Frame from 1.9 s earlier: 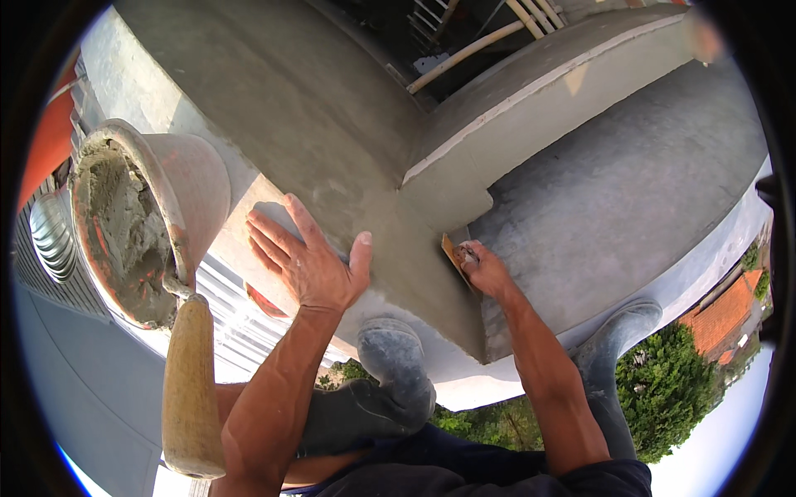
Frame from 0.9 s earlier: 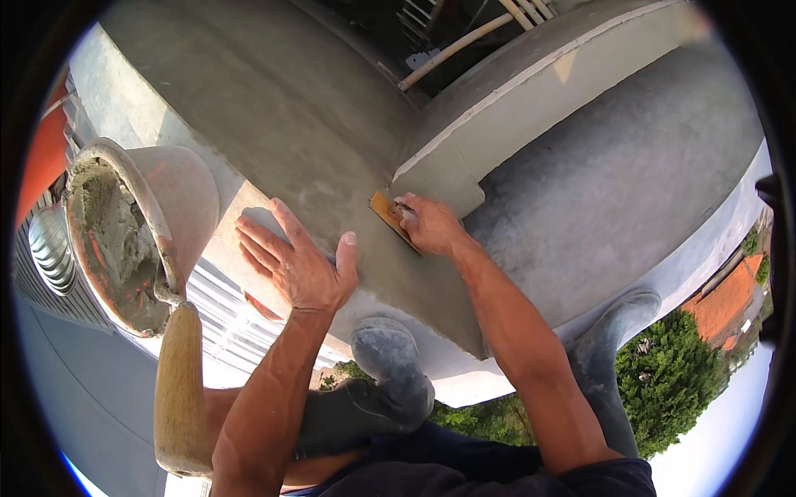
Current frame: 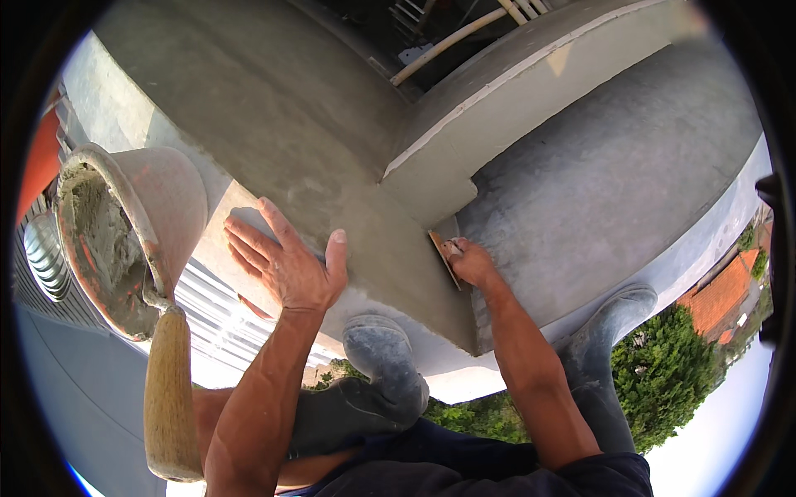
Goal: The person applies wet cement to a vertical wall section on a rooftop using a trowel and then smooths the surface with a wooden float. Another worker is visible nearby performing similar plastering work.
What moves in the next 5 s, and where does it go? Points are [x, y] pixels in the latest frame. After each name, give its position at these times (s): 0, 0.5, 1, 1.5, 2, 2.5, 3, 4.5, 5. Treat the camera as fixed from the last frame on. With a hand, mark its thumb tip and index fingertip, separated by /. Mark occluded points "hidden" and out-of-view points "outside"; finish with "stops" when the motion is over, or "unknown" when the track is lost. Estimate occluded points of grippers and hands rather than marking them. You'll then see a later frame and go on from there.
small wooden float: [445, 258] [460, 272] [444, 268] [445, 252] [436, 270] [446, 260] [442, 271] [460, 335] [447, 264]
right hand: [450, 252]/[454, 240] [465, 269]/[466, 255] [451, 268]/[451, 262] [454, 244]/[455, 245] [443, 263]/[444, 261] [448, 255]/[452, 251] [444, 266]/[450, 256] [465, 323]/[467, 314] [446, 258]/[451, 253]

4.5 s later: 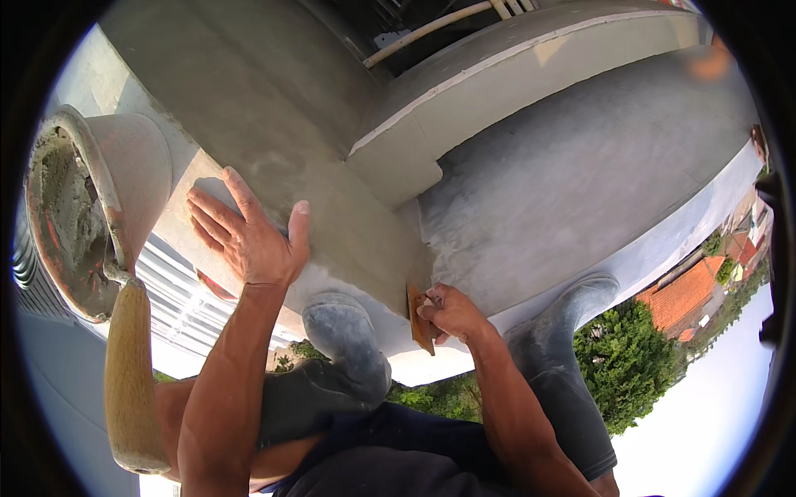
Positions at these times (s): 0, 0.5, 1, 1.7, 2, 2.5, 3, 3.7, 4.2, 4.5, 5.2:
small wooden float: [420, 317] [408, 246] [429, 272] [320, 230] [271, 161] [288, 190] [291, 185] [360, 251] [373, 273] [362, 259] [399, 255]
right hand: [425, 305]/[428, 296] [407, 239]/[413, 235] [422, 263]/[429, 254] [325, 224]/[327, 190] [290, 178]/[286, 143] [310, 203]/[301, 172] [318, 206]/[311, 173] [365, 256]/[358, 226] [383, 282]/[377, 253] [371, 267]/[367, 236] [403, 257]/[404, 237]

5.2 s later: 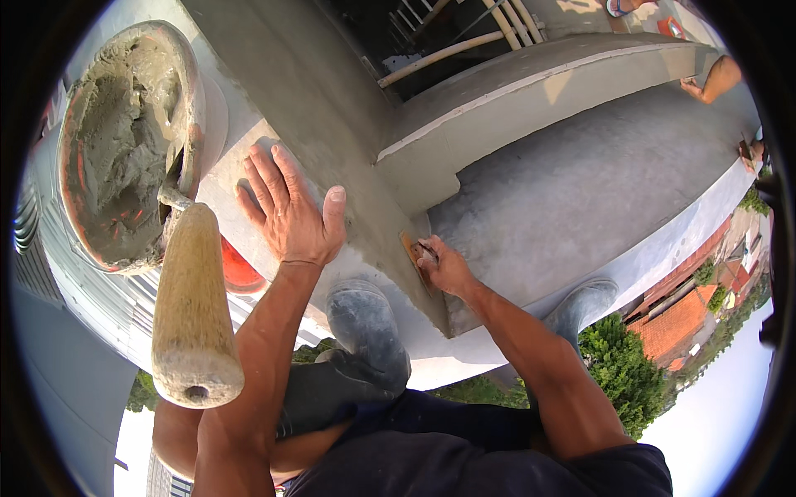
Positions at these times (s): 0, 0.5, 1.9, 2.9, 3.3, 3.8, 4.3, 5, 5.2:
small wooden float: [415, 258] [419, 260] [392, 248] [451, 250] [481, 201] [498, 187] [153, 160] [127, 206] [105, 163]
left hand: [340, 187]/[275, 148] [338, 186]/[272, 147] [325, 188]/[266, 148] [342, 186]/[275, 148] [328, 193]/[287, 149] [401, 323]/[401, 284] [394, 295]/[395, 263] [325, 256]/[317, 241] [305, 244]/[297, 229]
right hand: [420, 260]/[422, 242] [420, 261]/[421, 243] [395, 250]/[393, 224] [456, 244]/[456, 232] [483, 189]/[479, 183] [505, 165]/[494, 157] [110, 152]/[142, 126] [92, 201]/[119, 186] [67, 143]/[98, 132]

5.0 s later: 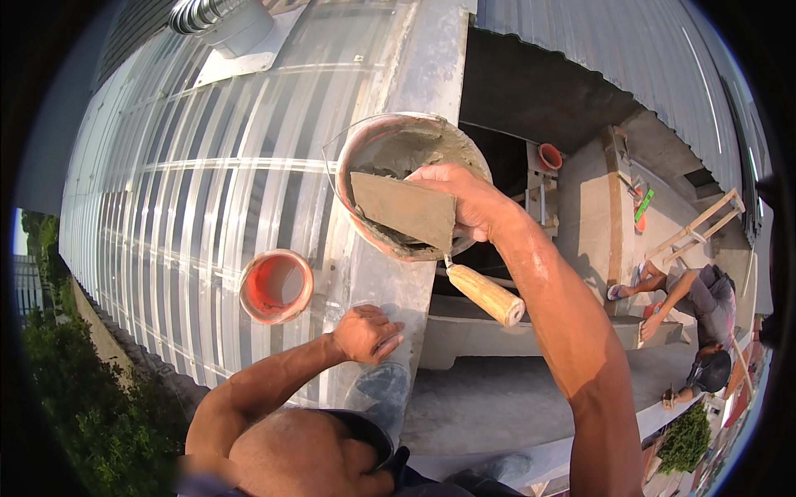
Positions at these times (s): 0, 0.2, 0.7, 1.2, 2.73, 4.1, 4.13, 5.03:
small wooden float: [404, 210] [451, 200] [450, 366] [430, 347] [424, 342] [424, 329] [425, 325] [455, 261]
left hand: [398, 339]/[399, 328] [395, 323]/[398, 312] [390, 290]/[404, 266] [394, 287]/[409, 259] [395, 288]/[410, 260] [397, 286]/[414, 260] [397, 284]/[415, 258] [397, 285]/[408, 250]
right hand: [405, 181]/[402, 194] [472, 178]/[453, 180] [463, 373]/[461, 354] [439, 362]/[434, 349] [429, 337]/[437, 329] [434, 341]/[436, 326] [434, 338]/[435, 324] [454, 286]/[463, 273]

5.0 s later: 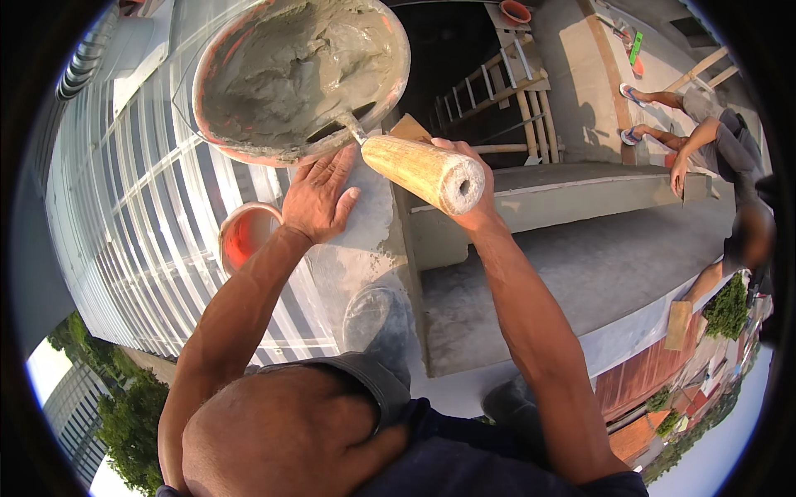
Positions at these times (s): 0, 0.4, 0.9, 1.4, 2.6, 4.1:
small wooden float: [414, 137] [403, 214] [410, 240] [425, 314] [462, 295] [412, 335]
left hand: [352, 191]/[349, 146] [351, 192]/[351, 148] [347, 192]/[348, 151] [343, 191]/[348, 158] [329, 180]/[338, 144] [330, 190]/[334, 148]
right hand: [424, 167]/[430, 148] [409, 216]/[414, 204] [413, 218]/[415, 213] [430, 309]/[434, 305] [467, 288]/[466, 287] [416, 329]/[423, 330]

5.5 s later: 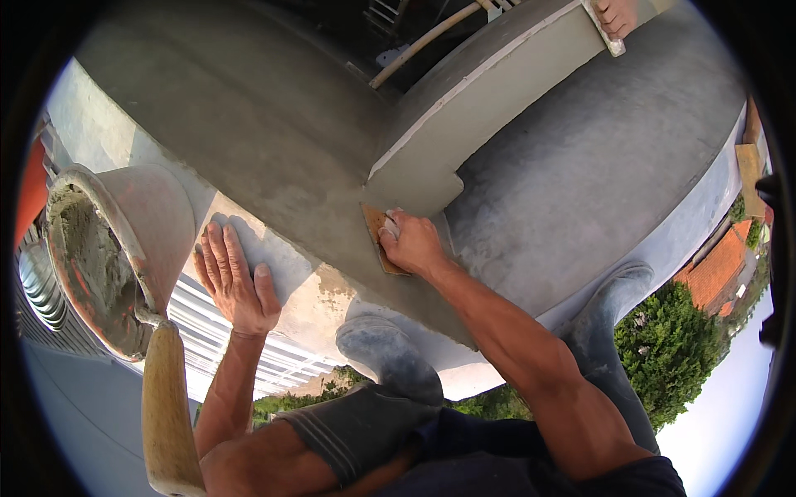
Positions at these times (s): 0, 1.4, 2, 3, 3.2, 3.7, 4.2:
small wooden float: [383, 240] [347, 198] [328, 242] [399, 261] [454, 279] [477, 244] [440, 263]
right hand: [386, 235]/[392, 218] [346, 192]/[355, 176] [342, 248]/[338, 218] [404, 261]/[406, 237] [455, 274]/[461, 259] [476, 237]/[483, 239] [443, 254]/[448, 248]

